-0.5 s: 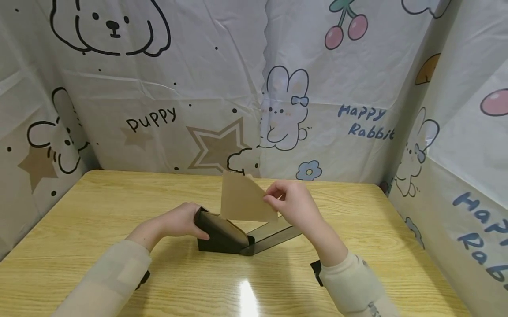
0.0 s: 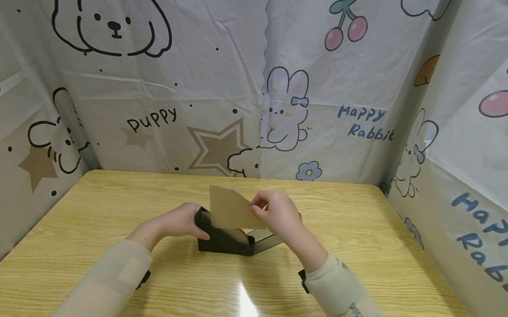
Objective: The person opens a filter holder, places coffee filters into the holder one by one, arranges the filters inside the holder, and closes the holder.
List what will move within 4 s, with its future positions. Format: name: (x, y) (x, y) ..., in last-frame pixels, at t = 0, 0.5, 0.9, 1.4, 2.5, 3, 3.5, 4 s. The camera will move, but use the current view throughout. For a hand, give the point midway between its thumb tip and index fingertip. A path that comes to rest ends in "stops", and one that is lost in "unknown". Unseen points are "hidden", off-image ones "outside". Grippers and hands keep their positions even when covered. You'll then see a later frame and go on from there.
brown paper coffee filter: (233, 210) (225, 221) (225, 228) hidden hidden hidden hidden hidden
right hand: (245, 207) (239, 219) (235, 227) (239, 221) (252, 210) (217, 213) (210, 220) (214, 218)

